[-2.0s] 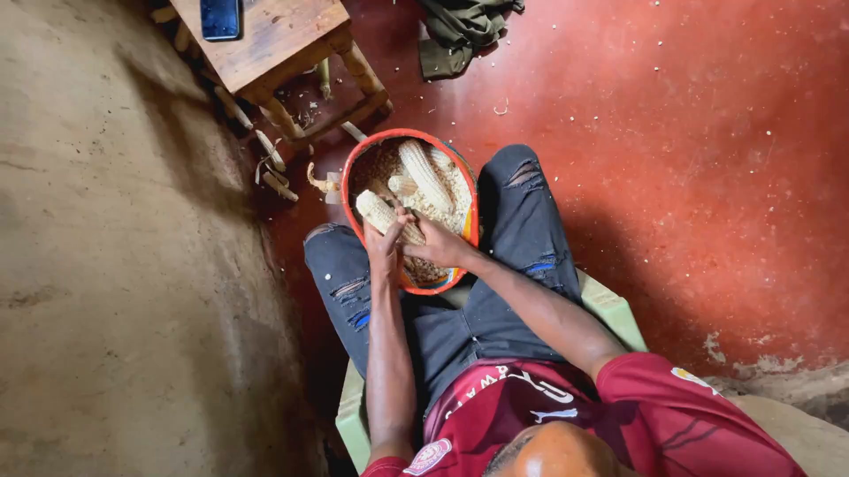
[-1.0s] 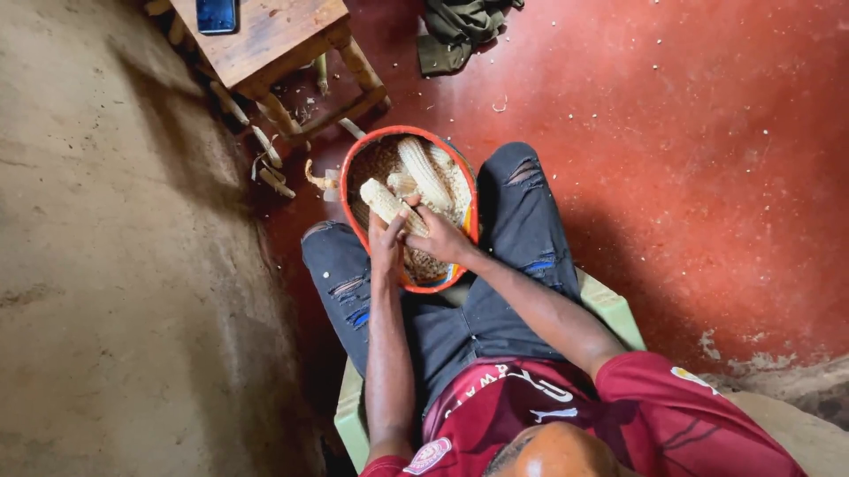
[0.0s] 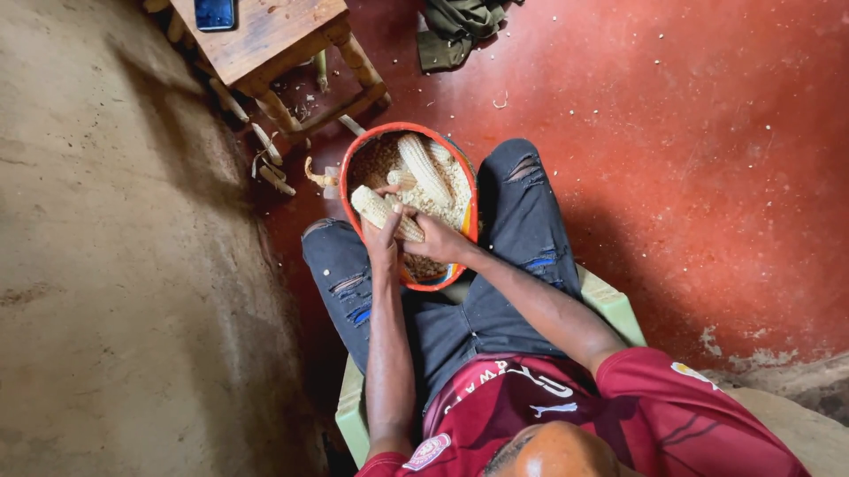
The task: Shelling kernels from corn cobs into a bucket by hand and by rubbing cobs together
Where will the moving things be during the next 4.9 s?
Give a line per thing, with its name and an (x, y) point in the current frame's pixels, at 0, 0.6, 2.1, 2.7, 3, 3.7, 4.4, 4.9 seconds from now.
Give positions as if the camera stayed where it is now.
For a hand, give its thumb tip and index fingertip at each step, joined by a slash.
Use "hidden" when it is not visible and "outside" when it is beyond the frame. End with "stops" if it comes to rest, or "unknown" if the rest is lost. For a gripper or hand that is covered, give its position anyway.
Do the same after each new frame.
partly shelled white corn cob: (386, 215) (392, 209) (383, 216) (395, 220) (409, 219) (417, 213) stops
left hand: (406, 208)/(385, 192) (398, 211)/(384, 184) (395, 208)/(368, 189) (378, 206)/(390, 181) (391, 206)/(403, 188) (396, 204)/(407, 188) stops
right hand: (394, 244)/(393, 219) (400, 238)/(401, 227) (417, 197)/(414, 198) (408, 224)/(396, 227) (408, 233)/(396, 219) (412, 222)/(404, 202) (407, 230)/(405, 214) (408, 224)/(404, 210)

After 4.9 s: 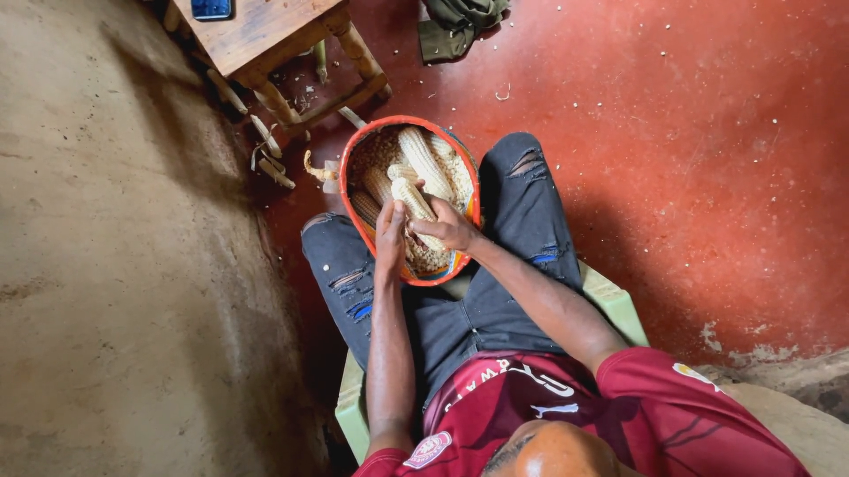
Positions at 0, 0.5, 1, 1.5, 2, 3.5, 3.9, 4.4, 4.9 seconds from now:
partly shelled white corn cob: (419, 213) (418, 215) (416, 213) (416, 212) (415, 212) (403, 208) stops
left hand: (400, 200)/(414, 180) (399, 197)/(407, 184) (400, 196)/(408, 185) (401, 194)/(409, 184) (399, 196)/(407, 183) (386, 198)/(390, 192) (393, 199)/(394, 190) (391, 196)/(397, 185) (388, 198)/(391, 190)

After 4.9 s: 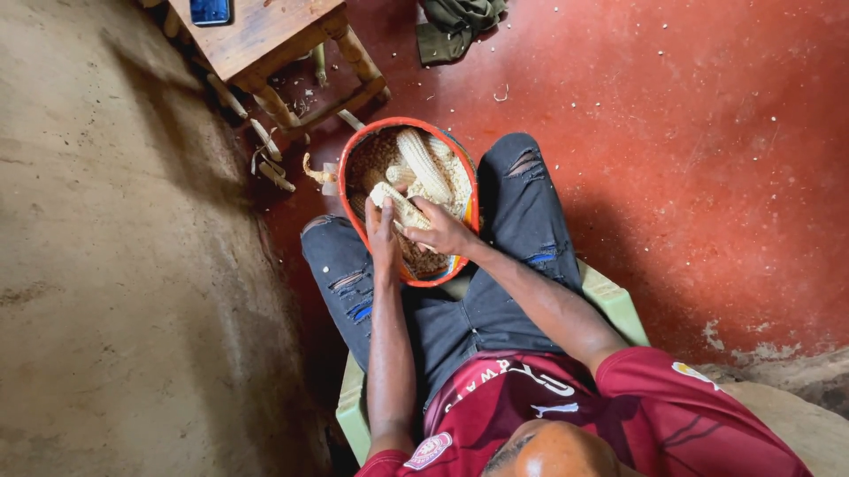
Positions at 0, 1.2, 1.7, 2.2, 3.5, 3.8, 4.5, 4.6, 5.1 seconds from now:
partly shelled white corn cob: (402, 209) (397, 205) (396, 202) (390, 203) (387, 203) (375, 203) (387, 207) stops
left hand: (386, 199)/(389, 191) (401, 207)/(393, 190) (406, 206)/(392, 183) (408, 208)/(383, 185) (408, 203)/(389, 188) (389, 200)/(373, 187) (400, 203)/(387, 193) stops
right hand: (403, 229)/(402, 216) (406, 206)/(398, 194) (410, 204)/(398, 198) (395, 235)/(400, 218) (398, 233)/(401, 212) (414, 195)/(416, 193) stops

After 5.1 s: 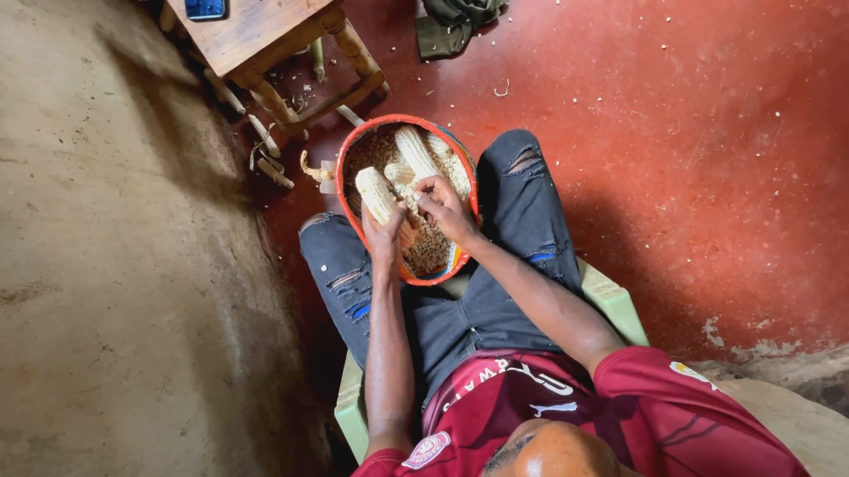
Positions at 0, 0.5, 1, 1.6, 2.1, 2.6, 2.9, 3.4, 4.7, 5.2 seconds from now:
partly shelled white corn cob: (383, 205) (399, 208) (410, 203) (409, 202) (405, 203) (406, 204) (416, 201) (411, 198) (412, 200) (409, 205)
left hand: (401, 202)/(380, 189) (390, 199)/(399, 182) (399, 200)/(409, 183) (395, 196)/(408, 181) (399, 199)/(401, 174) (395, 195)/(403, 178) (420, 202)/(419, 180) (405, 198)/(407, 178) (405, 203)/(402, 182) (398, 204)/(395, 185)
right hand: (417, 193)/(418, 189) (391, 223)/(386, 203) (407, 227)/(396, 203) (404, 218)/(398, 195) (403, 216)/(395, 185) (404, 213)/(394, 189) (405, 217)/(407, 201) (409, 228)/(406, 200) (408, 224)/(404, 205) (404, 219)/(400, 202)

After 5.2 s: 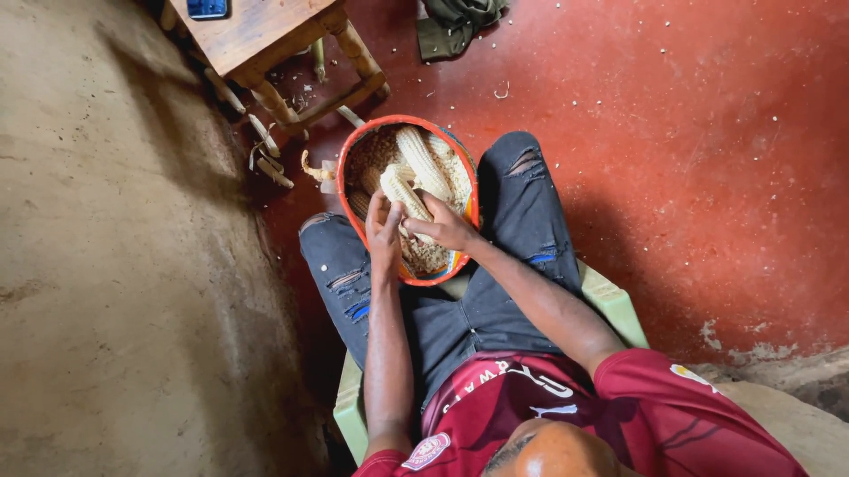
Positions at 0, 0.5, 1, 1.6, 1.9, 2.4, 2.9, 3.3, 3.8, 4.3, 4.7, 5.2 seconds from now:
partly shelled white corn cob: (409, 205) (404, 205) (403, 205) (403, 204) (402, 204) (401, 205) (401, 205) (401, 194) (392, 190) (369, 203) (381, 198) (378, 195)
left hand: (397, 205)/(394, 185) (395, 203)/(384, 185) (394, 203)/(387, 186) (393, 203)/(386, 184) (392, 202)/(385, 183) (388, 199)/(383, 181) (388, 202)/(379, 185) (406, 204)/(396, 179) (405, 206)/(391, 176) (396, 201)/(370, 185) (402, 204)/(383, 188) (400, 204)/(377, 183)
right hand: (403, 220)/(399, 203) (405, 228)/(399, 213) (404, 231)/(394, 206) (405, 224)/(398, 208) (401, 227)/(394, 205) (402, 230)/(393, 208) (405, 225)/(395, 208) (418, 195)/(411, 192) (398, 237)/(392, 209) (410, 198)/(410, 196) stops

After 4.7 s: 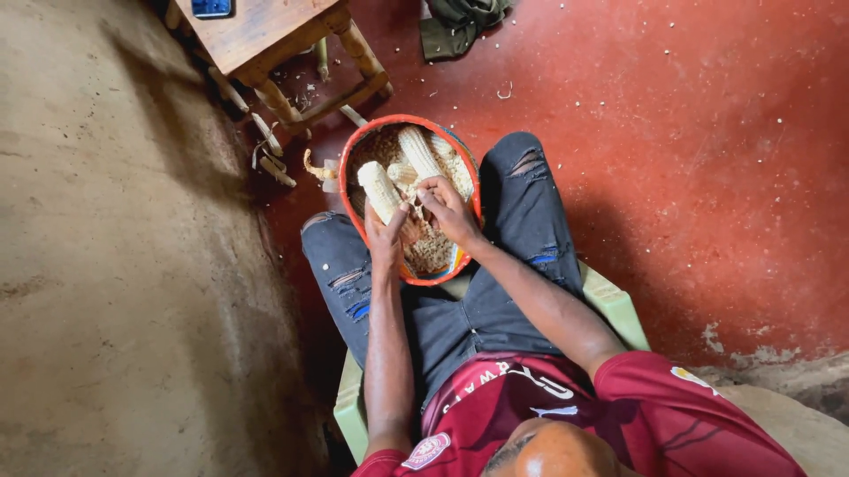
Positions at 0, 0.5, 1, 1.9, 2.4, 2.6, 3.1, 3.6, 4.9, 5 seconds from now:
partly shelled white corn cob: (385, 197) (382, 195) (384, 197) (379, 200) (373, 203) (376, 196) (373, 202) (381, 197) (410, 199) (410, 198)
left hand: (405, 204)/(387, 188) (404, 204)/(381, 182) (398, 203)/(386, 185) (386, 199)/(376, 185) (386, 199)/(377, 195) (397, 205)/(377, 185) (388, 196)/(376, 190) (403, 208)/(385, 189) (403, 206)/(405, 185) (405, 206)/(406, 184)
right hand: (422, 191)/(420, 191) (416, 193)/(415, 192) (418, 190)/(415, 190) (411, 197)/(410, 196) (414, 197)/(412, 194) (414, 197)/(412, 194) (406, 212)/(405, 203) (421, 193)/(416, 195) (407, 218)/(403, 195) (407, 218)/(405, 196)

